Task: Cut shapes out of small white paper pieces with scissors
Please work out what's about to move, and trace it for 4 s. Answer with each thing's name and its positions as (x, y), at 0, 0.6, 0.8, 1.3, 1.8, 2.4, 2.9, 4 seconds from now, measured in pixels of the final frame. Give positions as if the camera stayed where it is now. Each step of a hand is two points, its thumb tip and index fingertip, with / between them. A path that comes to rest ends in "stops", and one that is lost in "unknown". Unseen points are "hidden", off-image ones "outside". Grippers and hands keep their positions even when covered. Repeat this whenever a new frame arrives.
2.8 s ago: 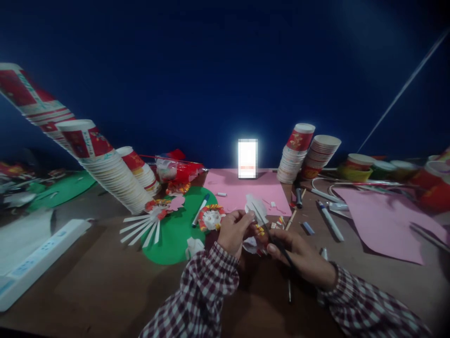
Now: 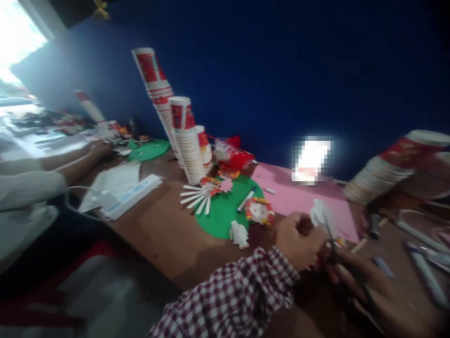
left hand: (325, 227)/(319, 226) (319, 221)/(315, 229) (320, 220)/(315, 226) (318, 219)/(310, 225) stops
right hand: (330, 265)/(318, 252) (335, 265)/(322, 260) (334, 266)/(321, 260) (331, 265)/(318, 259) (333, 266)/(322, 265) stops

